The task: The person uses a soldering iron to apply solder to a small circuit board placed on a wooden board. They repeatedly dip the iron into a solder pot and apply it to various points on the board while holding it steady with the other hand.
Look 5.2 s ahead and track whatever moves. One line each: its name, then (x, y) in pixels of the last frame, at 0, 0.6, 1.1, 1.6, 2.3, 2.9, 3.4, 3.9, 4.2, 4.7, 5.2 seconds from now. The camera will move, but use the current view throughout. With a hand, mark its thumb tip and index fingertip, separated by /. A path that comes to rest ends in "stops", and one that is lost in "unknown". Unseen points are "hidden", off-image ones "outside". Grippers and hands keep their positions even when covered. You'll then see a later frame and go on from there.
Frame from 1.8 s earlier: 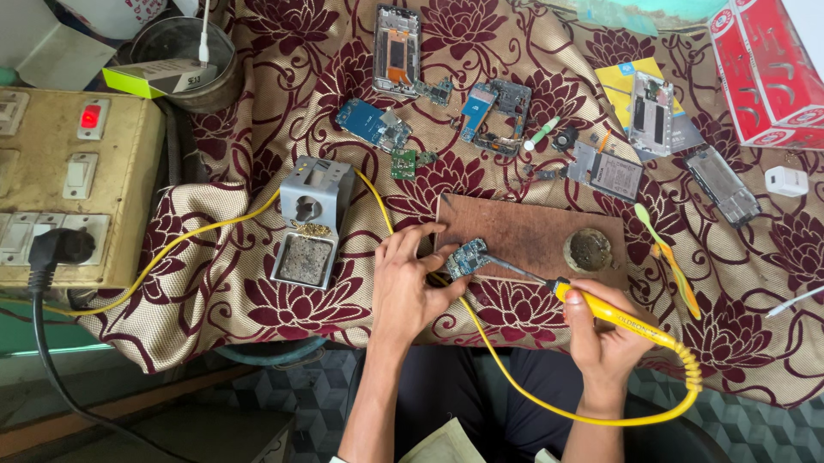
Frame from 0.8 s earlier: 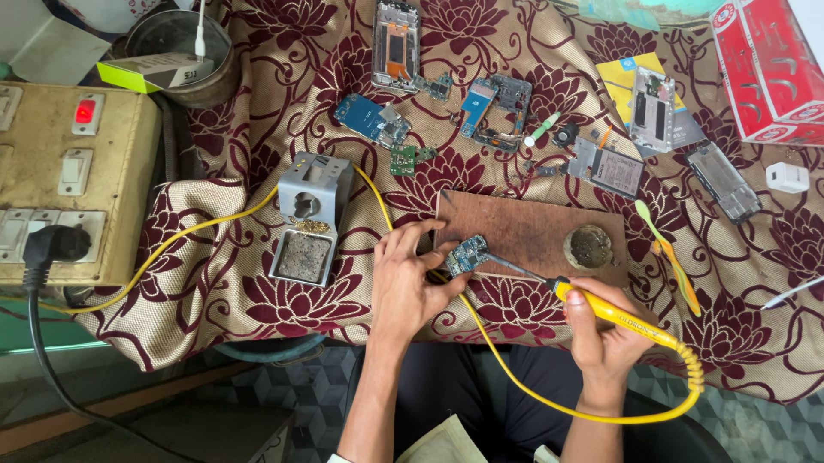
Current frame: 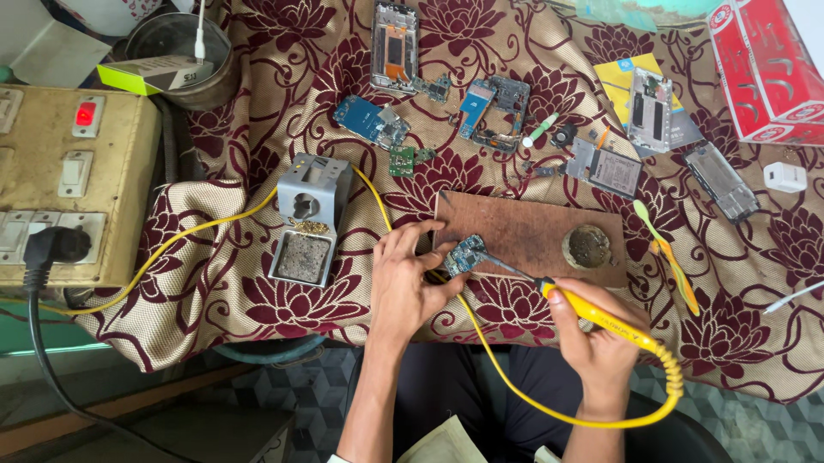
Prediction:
yellow soldering iron: (569, 300) (634, 299) (666, 301) (678, 309) (582, 303) stops
right hand: (558, 293)/(565, 281) (635, 291)/(638, 285) (663, 286)/(665, 285) (682, 299)/(682, 296) (575, 291)/(577, 282) stops

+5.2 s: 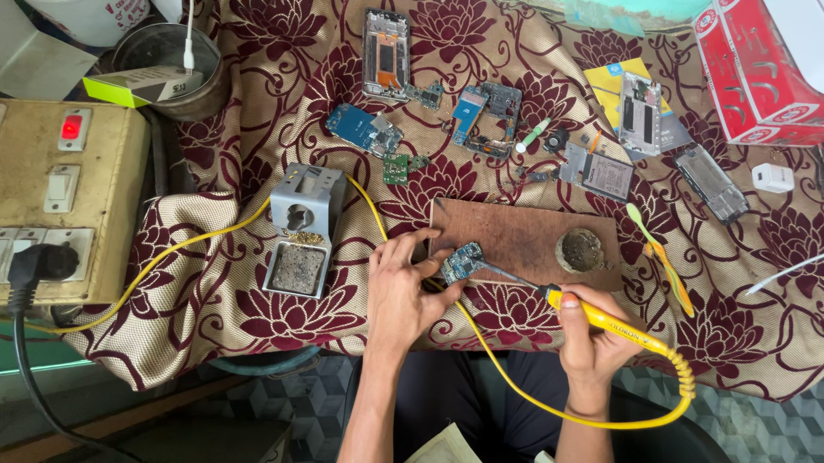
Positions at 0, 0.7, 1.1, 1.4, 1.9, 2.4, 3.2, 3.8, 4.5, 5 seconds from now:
yellow soldering iron: (573, 306) (587, 300) (573, 297) (568, 315) (565, 300) (562, 241) (655, 266) (643, 237) (644, 250) (661, 241)
small blue circuit board: (462, 262) (462, 264) (461, 262) (460, 262) (460, 261) (460, 260) (458, 255) (453, 255) (447, 256) (453, 264)
left hand: (458, 287)/(450, 255) (458, 289)/(450, 255) (458, 288)/(450, 256) (457, 287)/(449, 255) (457, 286)/(447, 253) (455, 287)/(446, 254) (455, 281)/(447, 244) (458, 283)/(440, 244) (443, 288)/(432, 250) (450, 295)/(441, 254)
right hand: (569, 296)/(568, 286) (586, 288)/(581, 282) (570, 287)/(570, 281) (557, 310)/(551, 290) (561, 297)/(559, 284) (547, 238)/(549, 235) (653, 261)/(649, 237) (644, 231)/(643, 232) (637, 260)/(643, 236) (652, 247)/(671, 233)

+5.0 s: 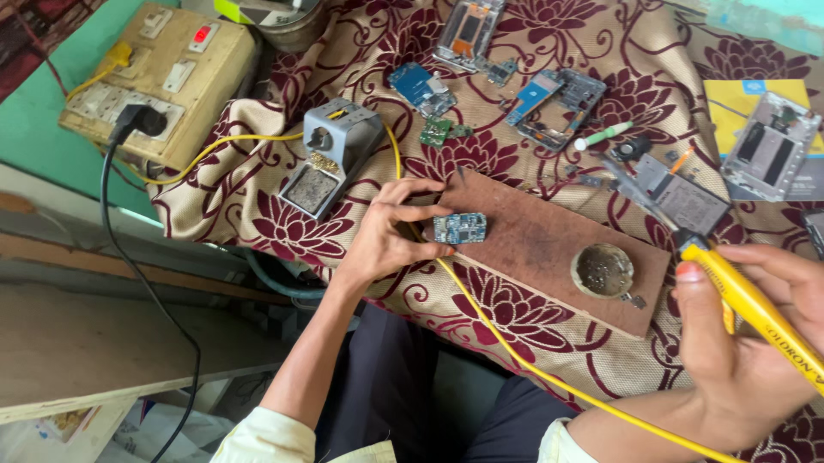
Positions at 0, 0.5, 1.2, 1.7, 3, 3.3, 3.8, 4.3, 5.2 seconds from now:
yellow soldering iron: (713, 268) (719, 280) (601, 260) (575, 257) (737, 310) (726, 299) (735, 309) (794, 323) (567, 264)
right hand: (695, 271)/(734, 262) (721, 286)/(743, 260) (613, 240)/(612, 242) (579, 237)/(576, 230) (735, 285)/(737, 287) (731, 274)/(734, 275) (740, 284)/(745, 285) outside (572, 241)/(580, 242)

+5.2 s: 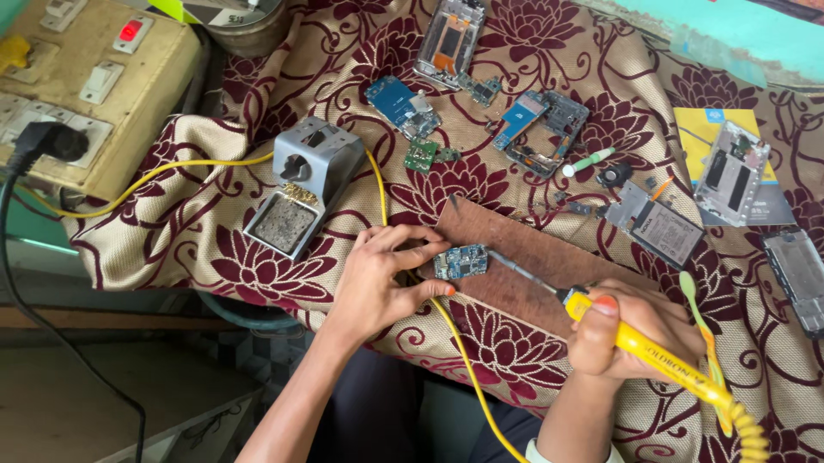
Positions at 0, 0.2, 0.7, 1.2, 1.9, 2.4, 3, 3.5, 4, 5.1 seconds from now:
right hand: (611, 299)/(603, 291) (609, 293)/(604, 288) (618, 292)/(631, 290) (613, 289)/(620, 290) (599, 288)/(604, 294) (601, 290)/(606, 297) stops

